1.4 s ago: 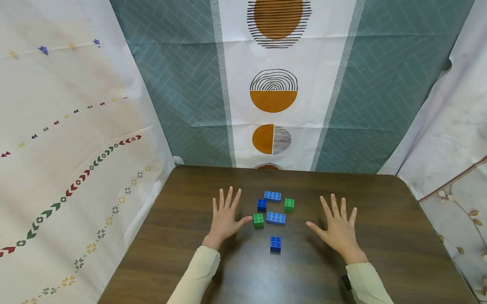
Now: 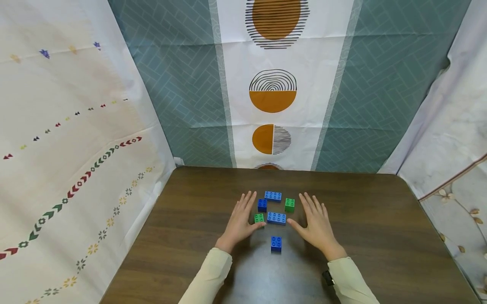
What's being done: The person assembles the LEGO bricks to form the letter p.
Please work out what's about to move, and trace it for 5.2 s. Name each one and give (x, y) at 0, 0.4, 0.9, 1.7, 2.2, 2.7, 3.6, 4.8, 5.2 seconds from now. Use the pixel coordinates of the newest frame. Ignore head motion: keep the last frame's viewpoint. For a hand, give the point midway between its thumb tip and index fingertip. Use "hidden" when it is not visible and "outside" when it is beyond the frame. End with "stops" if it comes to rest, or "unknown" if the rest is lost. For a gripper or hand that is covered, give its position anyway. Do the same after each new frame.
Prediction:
dark blue square brick: (276, 243) (276, 243) (276, 243) (276, 243) (276, 243) (276, 243) (275, 230) stops
left hand: (258, 208) (260, 212) (259, 213) (257, 217) (256, 220) (256, 221) (256, 221) (259, 219) (262, 218)
right hand: (292, 209) (287, 213) (281, 220) (273, 234) (274, 241) (274, 244) (274, 230) stops

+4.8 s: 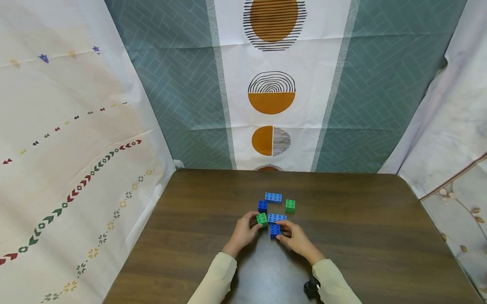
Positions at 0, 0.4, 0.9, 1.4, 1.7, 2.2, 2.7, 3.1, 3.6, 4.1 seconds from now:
green square brick: (262, 220) (265, 218) (271, 224) (272, 225) (273, 225) stops
left hand: (259, 220) (262, 220) (268, 224) (268, 225) (270, 226) stops

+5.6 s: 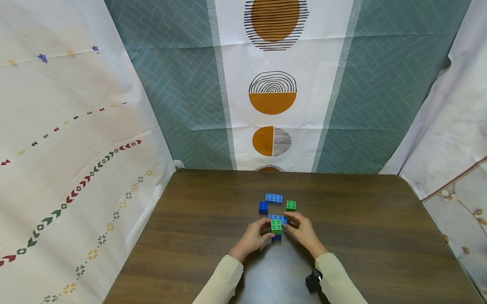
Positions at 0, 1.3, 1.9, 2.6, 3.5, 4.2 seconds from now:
light blue long brick: (279, 219) (280, 218) (286, 215) (288, 213) (284, 220) (282, 223)

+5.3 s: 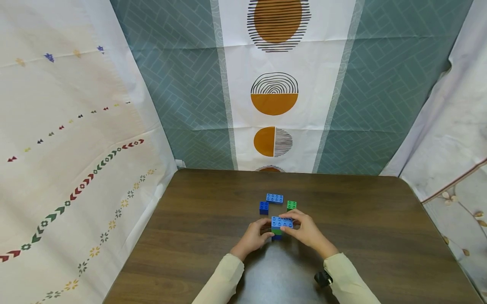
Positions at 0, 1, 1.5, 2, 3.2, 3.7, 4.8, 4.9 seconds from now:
right hand: (277, 224) (274, 223) (275, 224) (275, 224) (280, 209) (278, 199) (264, 204) (264, 204)

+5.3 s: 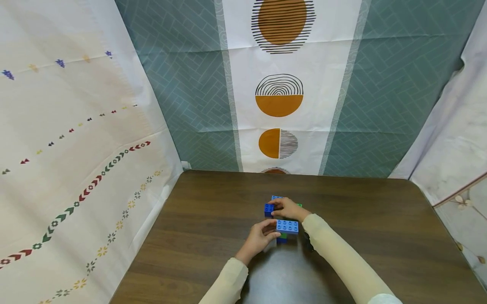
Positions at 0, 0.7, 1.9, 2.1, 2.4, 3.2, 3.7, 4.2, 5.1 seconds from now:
dark blue square brick: (269, 209) (271, 207) (282, 204) (285, 204) (288, 206) (287, 213) (285, 219) stops
right hand: (268, 209) (270, 207) (281, 202) (284, 202) (287, 204) (287, 211) (285, 217) (283, 220) (281, 220)

